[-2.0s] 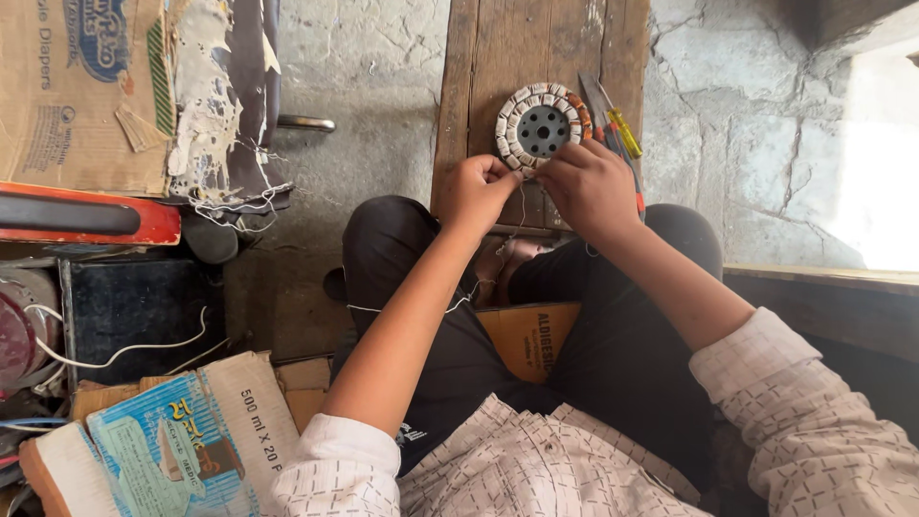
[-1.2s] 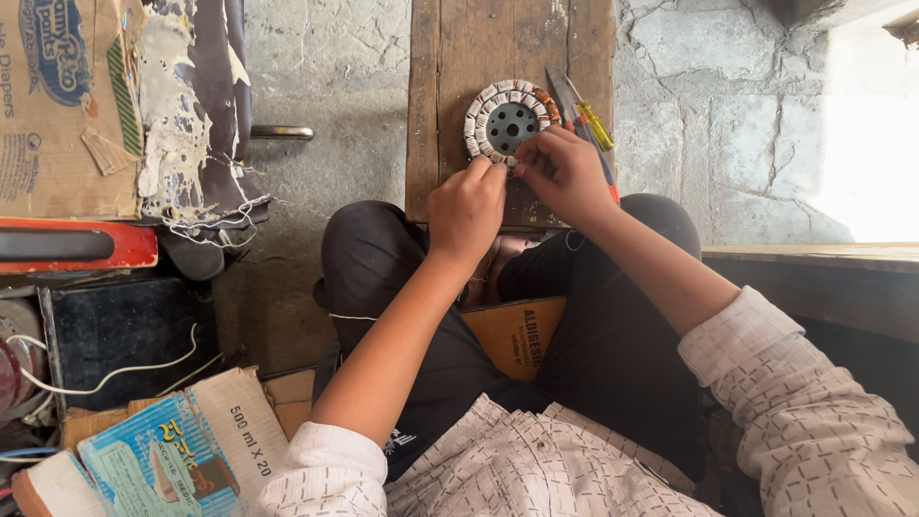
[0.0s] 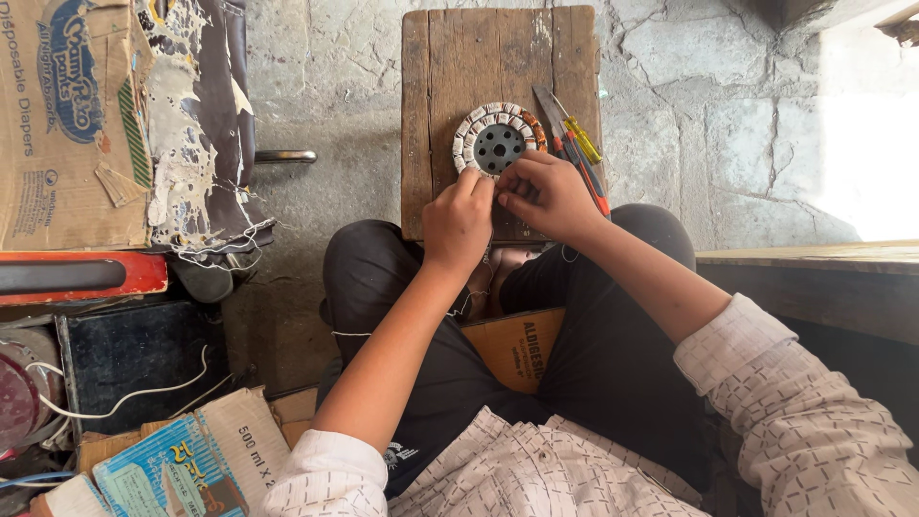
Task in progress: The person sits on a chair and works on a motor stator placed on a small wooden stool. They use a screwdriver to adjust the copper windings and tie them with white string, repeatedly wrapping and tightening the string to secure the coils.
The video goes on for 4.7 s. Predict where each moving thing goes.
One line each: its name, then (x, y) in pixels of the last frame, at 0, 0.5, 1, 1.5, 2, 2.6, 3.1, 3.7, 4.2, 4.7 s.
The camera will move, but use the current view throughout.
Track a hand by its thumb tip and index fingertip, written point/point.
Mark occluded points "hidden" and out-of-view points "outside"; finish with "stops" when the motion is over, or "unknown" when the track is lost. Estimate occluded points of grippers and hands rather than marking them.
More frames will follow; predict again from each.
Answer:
white string: (495, 182) (493, 183) (496, 183) (492, 180) (495, 181) (494, 196) (487, 219) (487, 215) (493, 221) (517, 291)
left hand: (483, 192)/(486, 190) (490, 184)/(483, 181) (495, 187)/(491, 179) (491, 183)/(484, 180) (500, 185)/(489, 165) (492, 184)/(483, 181) (476, 174)/(479, 181) (483, 189)/(477, 208) (469, 208)/(458, 208) (513, 229)/(486, 227)
right hand: (503, 200)/(505, 185) (501, 200)/(504, 187) (503, 198)/(506, 187) (500, 198)/(504, 184) (510, 191)/(508, 178) (521, 190)/(514, 177) (502, 206)/(489, 180) (499, 256)/(521, 242) (487, 341)/(497, 333) outside/(436, 449)

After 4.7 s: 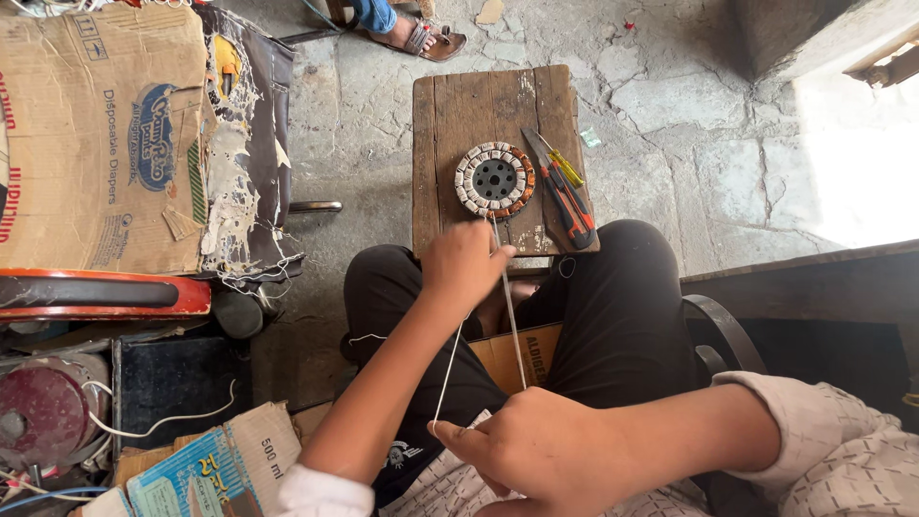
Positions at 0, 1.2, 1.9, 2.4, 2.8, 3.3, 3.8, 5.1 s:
white string: (507, 294) (483, 254) (485, 263) (484, 268) (501, 230) (496, 227) (489, 223) (481, 220)
left hand: (507, 249)/(484, 249) (479, 219)/(477, 238) (646, 498)/(676, 495) (636, 368)/(628, 360) (498, 258)/(485, 227) (486, 257)/(479, 240) (445, 236)/(431, 236) (453, 246)/(440, 237)
right hand: (486, 516)/(435, 425) (501, 212)/(504, 206) (505, 211)/(510, 207) (508, 208)/(510, 208) (517, 193)/(515, 194) (521, 196)/(531, 191) (548, 189)/(556, 185) (518, 204)/(526, 197)

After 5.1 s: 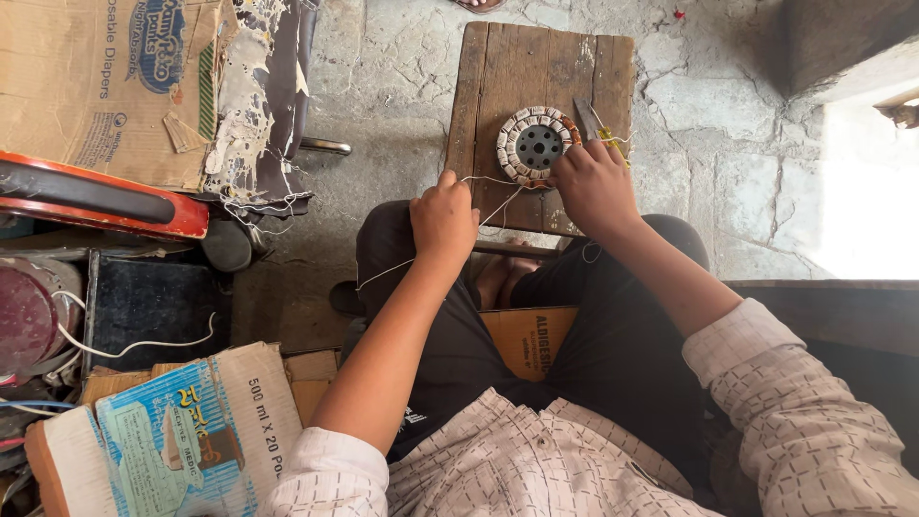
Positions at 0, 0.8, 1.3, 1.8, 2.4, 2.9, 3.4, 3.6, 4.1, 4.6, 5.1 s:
right hand: (552, 181)/(561, 175) (722, 102)/(729, 103) (554, 178)/(554, 173) (593, 152)/(594, 150) (582, 161)/(588, 145) (575, 169)/(577, 162) (651, 131)/(655, 131) (609, 142)/(614, 126) (565, 171)/(566, 168) (569, 171)/(566, 162) (684, 123)/(683, 131)

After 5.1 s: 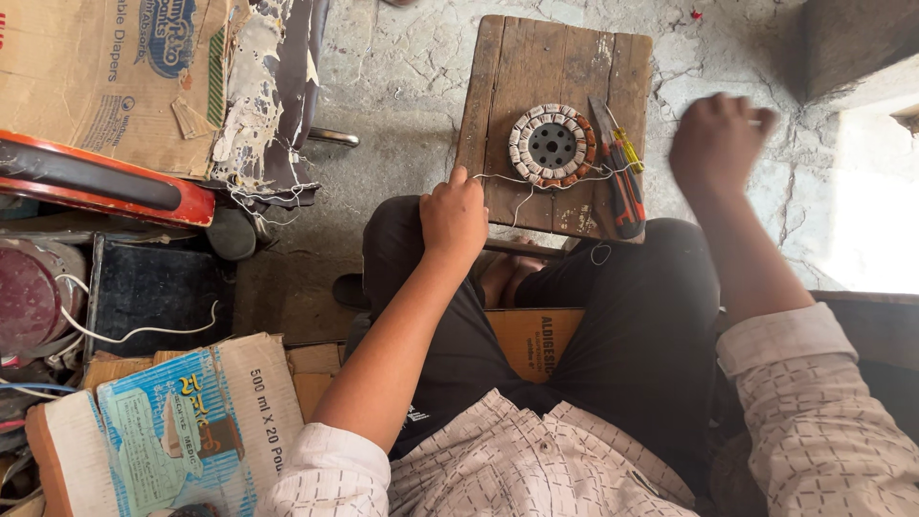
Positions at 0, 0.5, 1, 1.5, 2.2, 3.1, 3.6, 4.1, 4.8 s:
white string: (531, 184) (530, 185) (526, 185) (505, 180) (504, 182) (502, 178) (504, 179) (503, 180) (522, 186)
yellow-handled screwdriver: (625, 144) (625, 144) (625, 144) (625, 144) (625, 144) (612, 129) (614, 119) (618, 109) (622, 122)
orange and black utility knife: (617, 169) (617, 169) (617, 169) (617, 169) (617, 169) (601, 164) (603, 140) (605, 114) (602, 112)
left hand: (483, 209)/(474, 199) (484, 210)/(473, 197) (484, 209)/(474, 196) (484, 211)/(474, 198) (483, 212)/(474, 202) (483, 206)/(477, 198) (483, 208)/(478, 198) (483, 208)/(476, 200) (513, 201)/(505, 189)
right hand: (703, 125)/(702, 133) (586, 188)/(600, 168) (586, 199)/(588, 202) (555, 347)/(546, 344) (634, 222)/(659, 211) (621, 239)/(618, 148) (611, 226)/(619, 146) (622, 189)/(625, 132) (562, 195)/(552, 178)

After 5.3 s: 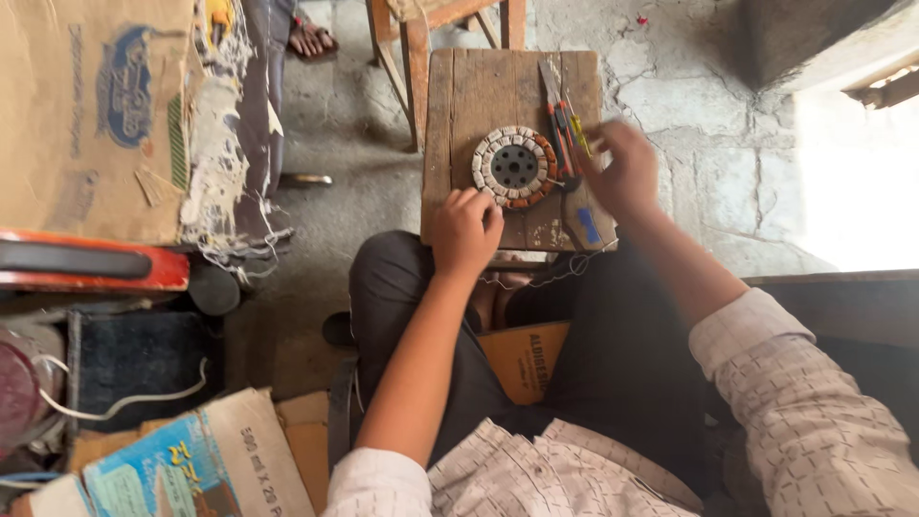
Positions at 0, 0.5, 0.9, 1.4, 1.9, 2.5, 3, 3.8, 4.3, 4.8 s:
white string: (503, 207) (504, 208) (492, 207) (479, 206) (484, 210) (489, 218) (497, 210) (501, 217) (503, 219) (504, 209)
yellow-handled screwdriver: (579, 136) (579, 136) (583, 134) (583, 140) (581, 138) (579, 147) (547, 201) (511, 234) (511, 229) (508, 227)
left hand: (496, 205)/(489, 211) (502, 212)/(494, 220) (485, 216)/(486, 226) (474, 218)/(475, 224) (483, 220)/(478, 231) (487, 224)/(479, 233) (496, 218)/(492, 216) (497, 225)/(492, 226) (500, 230)/(494, 229) (506, 193)/(502, 194)
right hand: (574, 159)/(579, 147) (587, 150)/(595, 147) (588, 153)/(599, 146) (586, 156)/(593, 137) (587, 152)/(593, 138) (573, 160)/(592, 154) (547, 208)/(549, 201) (517, 244)/(526, 236) (514, 234)/(525, 230) (505, 233)/(512, 232)

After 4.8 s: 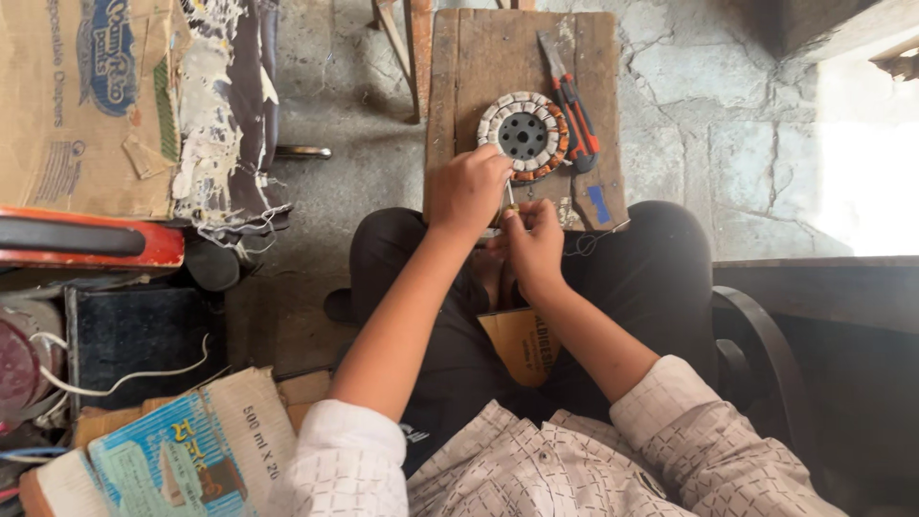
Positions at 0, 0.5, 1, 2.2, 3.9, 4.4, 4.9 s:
white string: (507, 187) (494, 193) (496, 183) (497, 286) (356, 238) (473, 197) (494, 182)
yellow-handled screwdriver: (511, 205) (500, 209) (529, 199) (495, 445) (558, 195) (554, 180) (524, 193)
left hand: (510, 170)/(505, 171) (477, 189)/(473, 190) (485, 181)/(485, 172) (501, 192)/(518, 182) outside (458, 216)/(454, 193) (487, 175)/(484, 172)
right hand: (508, 211)/(516, 210) (497, 217)/(507, 216) (529, 215)/(540, 203) (518, 419)/(532, 426) (563, 205)/(572, 194) (559, 186)/(562, 185) (532, 204)/(540, 193)

